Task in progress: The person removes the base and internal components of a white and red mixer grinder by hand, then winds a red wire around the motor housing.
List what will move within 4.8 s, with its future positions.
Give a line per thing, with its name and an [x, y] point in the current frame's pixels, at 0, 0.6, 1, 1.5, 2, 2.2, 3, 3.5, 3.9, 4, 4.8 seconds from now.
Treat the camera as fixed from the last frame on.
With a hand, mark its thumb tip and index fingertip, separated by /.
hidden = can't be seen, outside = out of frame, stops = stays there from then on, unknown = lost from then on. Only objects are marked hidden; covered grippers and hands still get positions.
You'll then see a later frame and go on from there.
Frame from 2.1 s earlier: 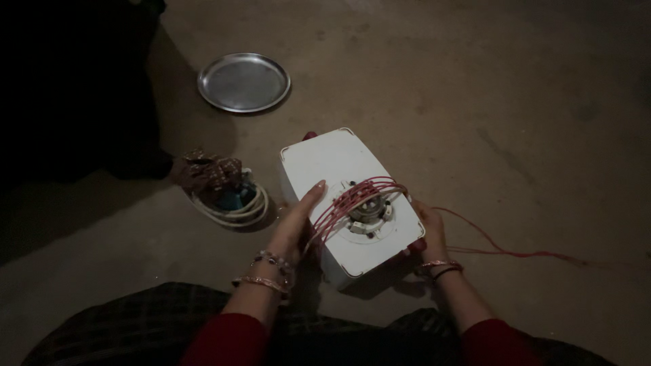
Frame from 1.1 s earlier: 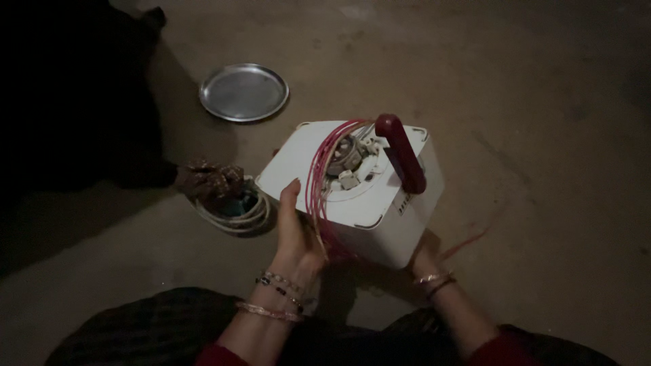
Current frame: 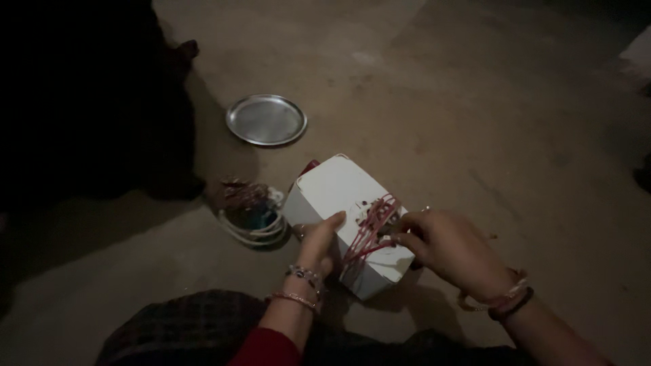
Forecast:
red wire: [371, 229] [368, 213] [369, 215] [370, 212] [370, 211] [374, 213] [374, 215] [371, 219] stops
left hand: [343, 212]/[345, 220] [365, 236]/[345, 222] [369, 247]/[349, 234] [359, 235]/[356, 223] [359, 232]/[350, 227] [364, 229]/[356, 229] [357, 224]/[356, 232] [357, 227]/[346, 223] [342, 217]/[346, 220] [333, 207]/[334, 213] [349, 204]/[349, 211]
right hand: [394, 242]/[397, 234] [393, 238]/[387, 227] [386, 231]/[387, 220] [375, 228]/[371, 216] [373, 234]/[365, 223] [377, 231]/[380, 215] [393, 253]/[383, 229] [392, 253]/[394, 224] [381, 256]/[397, 222] [379, 259]/[392, 224] [375, 258]/[382, 227]

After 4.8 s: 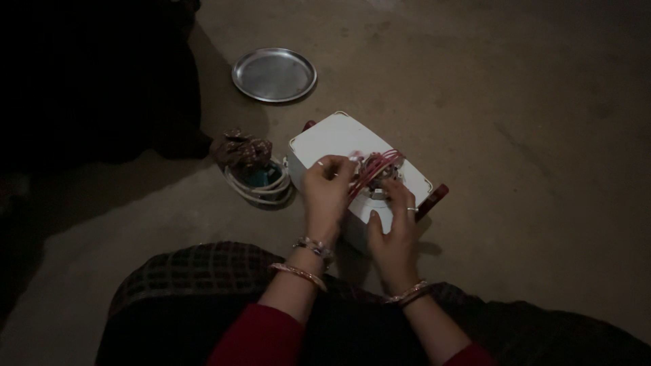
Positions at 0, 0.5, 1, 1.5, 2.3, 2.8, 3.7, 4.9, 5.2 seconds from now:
red wire: [369, 173] [361, 172] [363, 172] [386, 164] [378, 167] stops
left hand: [348, 157]/[349, 166] [321, 155]/[330, 157] [289, 154]/[298, 150] [378, 172]/[379, 162] [390, 202]/[394, 184] [367, 185]/[353, 184] [369, 184]/[360, 179] [366, 188]/[359, 185] [369, 184]/[357, 180]
right hand: [375, 213]/[383, 181] [373, 208]/[377, 183] [374, 207]/[374, 191] [413, 180]/[408, 164] [391, 202]/[391, 181] [375, 211]/[385, 183] [375, 226]/[376, 184] [361, 217]/[361, 191] [375, 226]/[377, 192]

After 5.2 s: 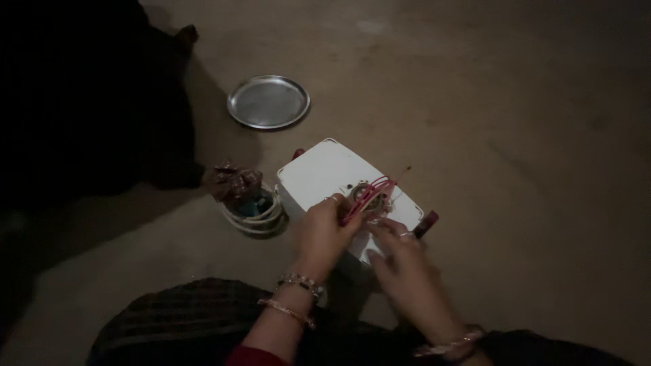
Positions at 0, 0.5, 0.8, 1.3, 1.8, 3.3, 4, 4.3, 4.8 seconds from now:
red wire: [370, 197] [373, 199] [369, 198] [372, 197] [384, 194] [370, 212] [366, 213] [369, 210] [369, 215]
left hand: [363, 216]/[351, 212] [372, 218]/[354, 210] [369, 215]/[357, 204] [370, 206]/[363, 208] [386, 221]/[386, 209] [349, 203]/[344, 206] [315, 178]/[311, 178] [357, 207]/[352, 217] [357, 217]/[351, 220]
right hand: [370, 259]/[370, 224] [439, 198]/[434, 186] [381, 224]/[371, 192] [383, 193]/[396, 172] [400, 203]/[395, 182] [375, 226]/[374, 221] [378, 229]/[384, 233] [380, 233]/[387, 235] [375, 229]/[374, 225]

